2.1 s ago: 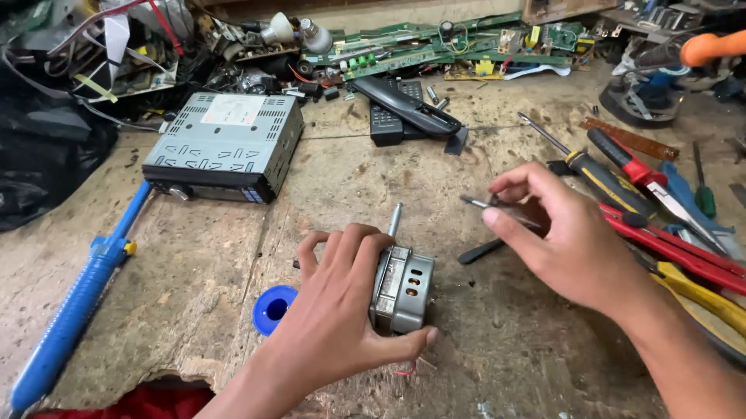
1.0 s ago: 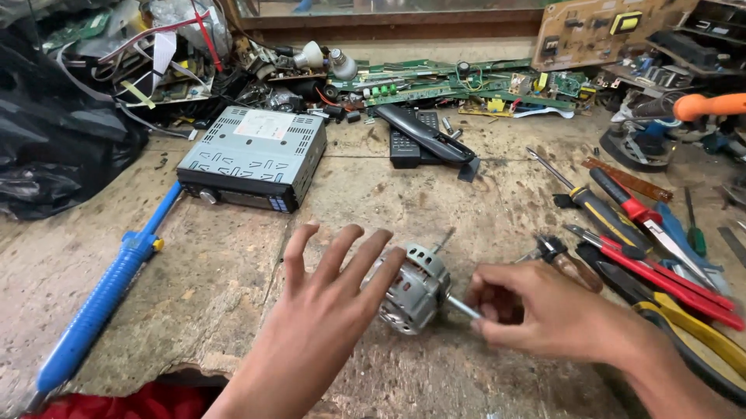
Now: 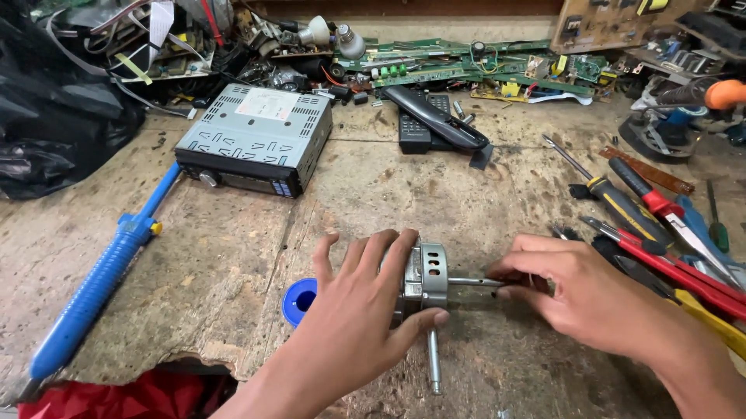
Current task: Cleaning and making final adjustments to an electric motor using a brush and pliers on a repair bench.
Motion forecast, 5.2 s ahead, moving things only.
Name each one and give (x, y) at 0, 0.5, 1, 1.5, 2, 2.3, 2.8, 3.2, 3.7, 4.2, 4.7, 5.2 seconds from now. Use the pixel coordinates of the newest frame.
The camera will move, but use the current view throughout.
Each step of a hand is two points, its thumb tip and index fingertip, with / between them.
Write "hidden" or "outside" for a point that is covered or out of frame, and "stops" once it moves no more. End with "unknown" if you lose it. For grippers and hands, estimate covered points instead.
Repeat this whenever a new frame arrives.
silver electric motor with shaft: (415, 277) (412, 276) (399, 277) (391, 272) (414, 277) (417, 276) (443, 301) (433, 298) (410, 290) (413, 287) (411, 289) (417, 295)
left hand: (448, 312)/(415, 241) (445, 304)/(411, 235) (457, 303)/(404, 229) (435, 289)/(398, 232) (472, 308)/(419, 234) (464, 311)/(428, 233) (478, 357)/(449, 264) (475, 344)/(436, 256) (462, 324)/(409, 248) (465, 323)/(413, 248) (463, 327)/(416, 248) (467, 346)/(420, 254)
right hand: (501, 294)/(485, 284) (488, 290)/(491, 289) (509, 281)/(511, 279) (493, 264)/(520, 296) (506, 290)/(514, 298) (511, 306)/(525, 312) (481, 333)/(468, 322) (486, 333)/(469, 313) (497, 311)/(476, 298) (503, 320)/(466, 285) (493, 304)/(485, 307) (476, 303)/(494, 340)

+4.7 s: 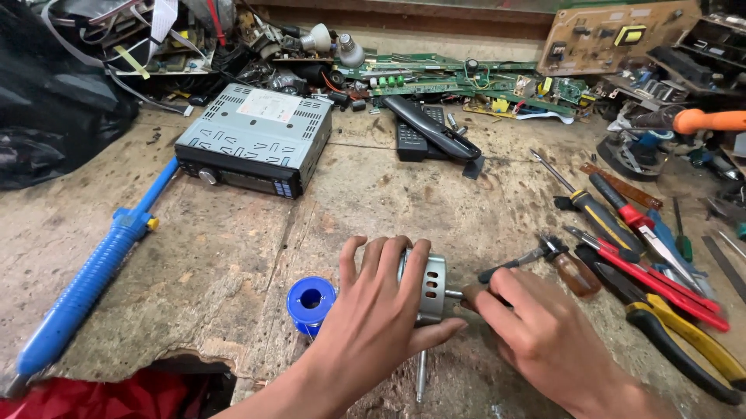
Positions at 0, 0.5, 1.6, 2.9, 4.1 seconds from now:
left hand: (465, 322)/(423, 248) (468, 340)/(426, 253) (465, 341)/(426, 251) (464, 340)/(430, 256) (451, 332)/(419, 250)
right hand: (491, 301)/(484, 304) (474, 301)/(490, 336) (483, 310)/(498, 338) (508, 337)/(526, 339) (504, 327)/(517, 334)

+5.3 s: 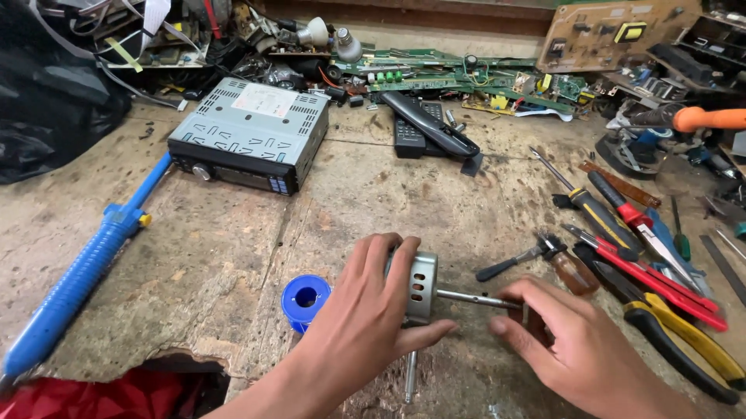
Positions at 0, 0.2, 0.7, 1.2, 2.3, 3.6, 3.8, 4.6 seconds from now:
silver electric motor with shaft: (403, 285) (402, 285) (408, 283) (433, 297) (430, 306) (438, 285) (428, 269) (425, 266)
left hand: (457, 324)/(415, 241) (454, 322)/(415, 240) (431, 321)/(405, 230) (416, 342)/(437, 252) (458, 356)/(449, 254) (443, 331)/(422, 253) (464, 307)/(394, 270) (471, 294)/(405, 251)
right hand: (494, 322)/(496, 314) (511, 313)/(507, 306) (493, 346)/(524, 373) (487, 343)/(489, 264) (487, 309)/(467, 288) (463, 328)/(464, 245) (488, 310)/(488, 258) (510, 312)/(496, 289)

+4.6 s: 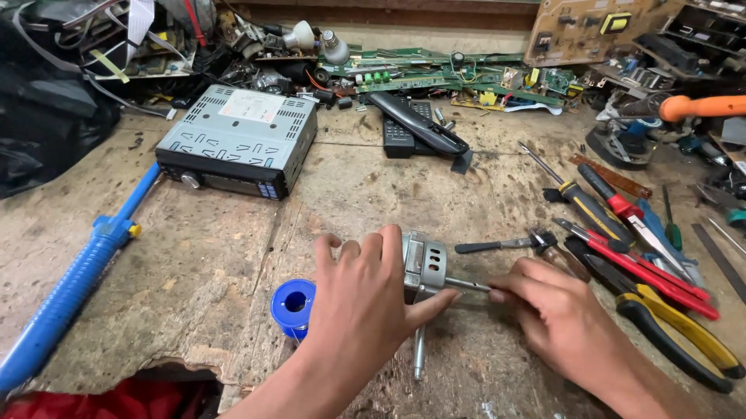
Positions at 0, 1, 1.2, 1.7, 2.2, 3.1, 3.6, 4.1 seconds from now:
left hand: (458, 293)/(392, 252) (450, 300)/(382, 261) (451, 297)/(382, 258) (444, 292)/(371, 262) (441, 289)/(368, 259) (441, 294)/(383, 263) (446, 298)/(390, 259) (442, 309)/(398, 255)
right hand: (500, 309)/(486, 286) (471, 308)/(458, 291) (470, 302)/(465, 294) (467, 291)/(467, 285) (469, 289)/(462, 282) (478, 322)/(479, 287) (481, 323)/(494, 354) outside/(496, 403)

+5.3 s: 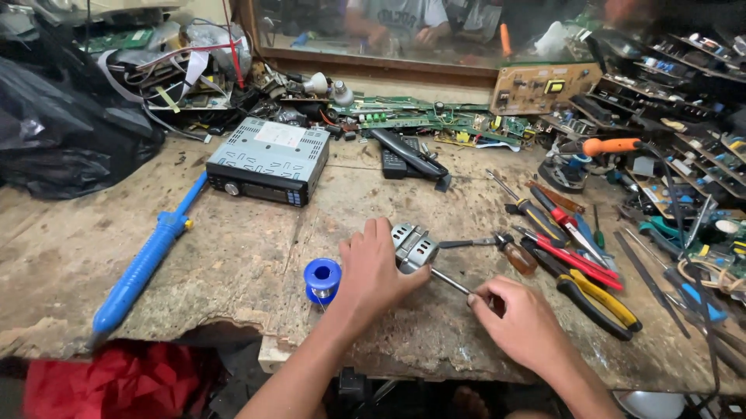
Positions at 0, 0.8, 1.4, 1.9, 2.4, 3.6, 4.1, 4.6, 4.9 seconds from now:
silver electric motor with shaft: (409, 249) (414, 243) (412, 244) (420, 239) (416, 238) (414, 234) (414, 240) (418, 245) (421, 252)
small black-handled brush: (472, 242) (472, 242) (473, 241) (504, 202) (480, 218) (468, 237) (474, 229) (474, 219) (480, 209)
left hand: (431, 267)/(394, 237) (433, 267)/(397, 231) (434, 264)/(395, 234) (433, 263)/(412, 215) (429, 258)/(427, 216) (432, 247)/(401, 209) (431, 260)/(390, 229) (437, 271)/(393, 233) (438, 275)/(397, 236)
right hand: (473, 299)/(476, 310) (454, 300)/(467, 295) (473, 229)/(462, 222) (504, 194)/(515, 182) (483, 208)/(476, 210) (475, 230)/(468, 226) (487, 218)/(482, 211) (483, 214)/(480, 211) (492, 207)/(486, 201)

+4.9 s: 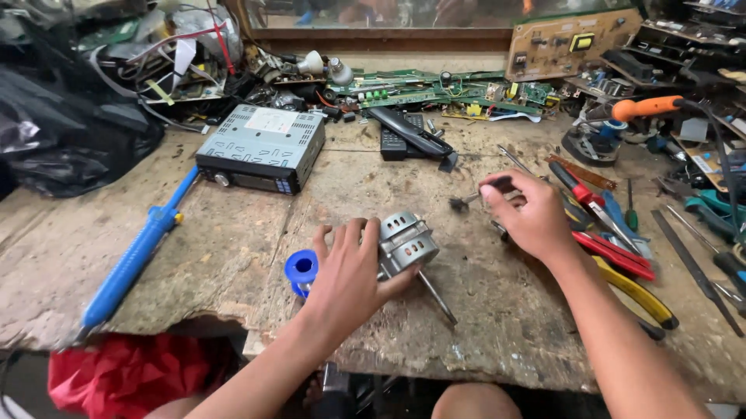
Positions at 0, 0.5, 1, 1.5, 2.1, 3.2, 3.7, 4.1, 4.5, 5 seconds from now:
silver electric motor with shaft: (403, 243) (412, 224) (439, 195) (445, 188) (441, 192) (443, 192) (444, 191) (440, 190) (439, 186) (435, 186)
small black-handled brush: (480, 193) (510, 180) (530, 167) (518, 155) (522, 150) (502, 155) (507, 160) (496, 181) (509, 167) (501, 171)
left hand: (420, 270)/(379, 227) (434, 241)/(382, 210) (455, 219)/(420, 176) (456, 222)/(442, 157) (439, 213)/(426, 168) (445, 217)/(432, 167) (449, 220)/(433, 169) (448, 211)/(427, 172) (442, 205)/(420, 168) (433, 203)/(417, 169)
right hand: (486, 191)/(481, 185) (506, 184)/(519, 173) (531, 167)/(540, 163) (515, 155)/(522, 154) (520, 150)/(529, 150) (499, 159)/(502, 160) (502, 164)/(503, 165) (496, 177)/(495, 180) (503, 163)/(505, 165) (499, 171)/(493, 175)

